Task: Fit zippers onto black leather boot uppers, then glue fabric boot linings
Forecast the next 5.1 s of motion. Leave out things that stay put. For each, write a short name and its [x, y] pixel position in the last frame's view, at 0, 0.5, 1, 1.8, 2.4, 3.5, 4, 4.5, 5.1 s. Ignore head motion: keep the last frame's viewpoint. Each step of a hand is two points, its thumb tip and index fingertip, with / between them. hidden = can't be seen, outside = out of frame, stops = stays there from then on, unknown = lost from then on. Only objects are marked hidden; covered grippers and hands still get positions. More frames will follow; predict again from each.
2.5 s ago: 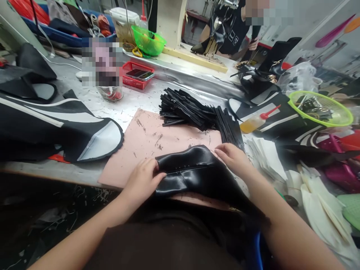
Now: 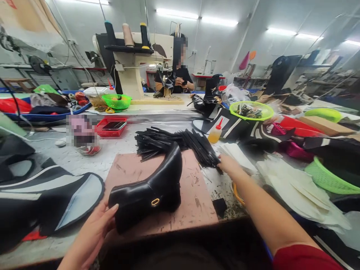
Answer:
black leather boot upper with buckle: [152, 194] [161, 186] [159, 186] [159, 180] [159, 185] [158, 183] [181, 98] [181, 111] [181, 111]
black leather strap: hidden [181, 168] [153, 138] [147, 187] [152, 193] [143, 174] hidden hidden hidden
black leather strap: hidden hidden hidden [197, 197] [196, 212] [189, 170] [186, 155] [186, 155] hidden
left hand: [121, 201]/[120, 192] [149, 210]/[153, 205] [151, 212]/[153, 211] [150, 208]/[152, 208] [142, 213]/[145, 208] [122, 166]/[117, 161] unknown
right hand: [218, 164]/[218, 161] [182, 173]/[190, 169] [153, 196]/[157, 188] [159, 210]/[159, 207] [199, 215]/[193, 209] [168, 153]/[171, 155] [191, 90]/[190, 87] [202, 143]/[199, 143] [205, 146]/[205, 148]

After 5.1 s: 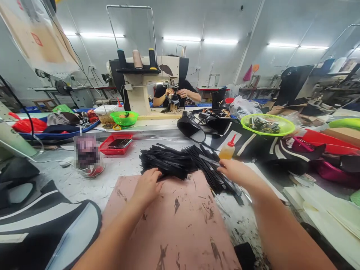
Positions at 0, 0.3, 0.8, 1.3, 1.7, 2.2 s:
black zipper: hidden hidden hidden hidden [152, 140] [151, 266]
bundle of black zippers: [166, 161] [166, 161] [166, 161] [159, 163] [169, 162] [164, 169]
left hand: [160, 181]/[162, 176] [160, 187]/[162, 182] [156, 183]/[158, 178] [166, 171]/[167, 165] [168, 163]/[168, 162] [123, 254]/[129, 235]
right hand: [220, 170]/[220, 171] [228, 167]/[227, 169] [223, 164]/[209, 161] [164, 152]/[163, 155] [162, 142]/[163, 144] [172, 269]/[160, 262]

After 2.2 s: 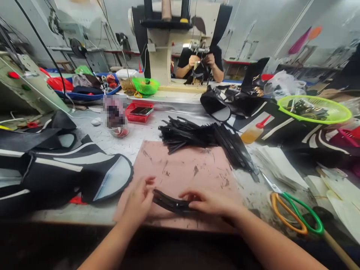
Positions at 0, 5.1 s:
black zipper: [173, 203] [196, 211]
right hand: [190, 208]/[179, 202] [219, 149]/[217, 156]

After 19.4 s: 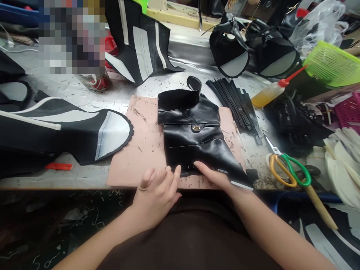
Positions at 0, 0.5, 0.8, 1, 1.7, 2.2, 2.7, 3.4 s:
open black leather boot upper with buckle: [196, 135] [197, 133] [196, 138] [195, 138] [194, 131] [193, 129] [191, 128] [190, 128]
black zipper: [191, 172] [195, 170] [200, 171] [196, 170] [201, 168] [206, 165] [193, 167] [191, 167]
left hand: [179, 189]/[179, 169] [185, 190]/[187, 165] [188, 202]/[189, 174] [188, 200]/[189, 179] [192, 195]/[193, 177] [199, 191]/[201, 175] [210, 193]/[214, 173] [219, 189]/[218, 172]

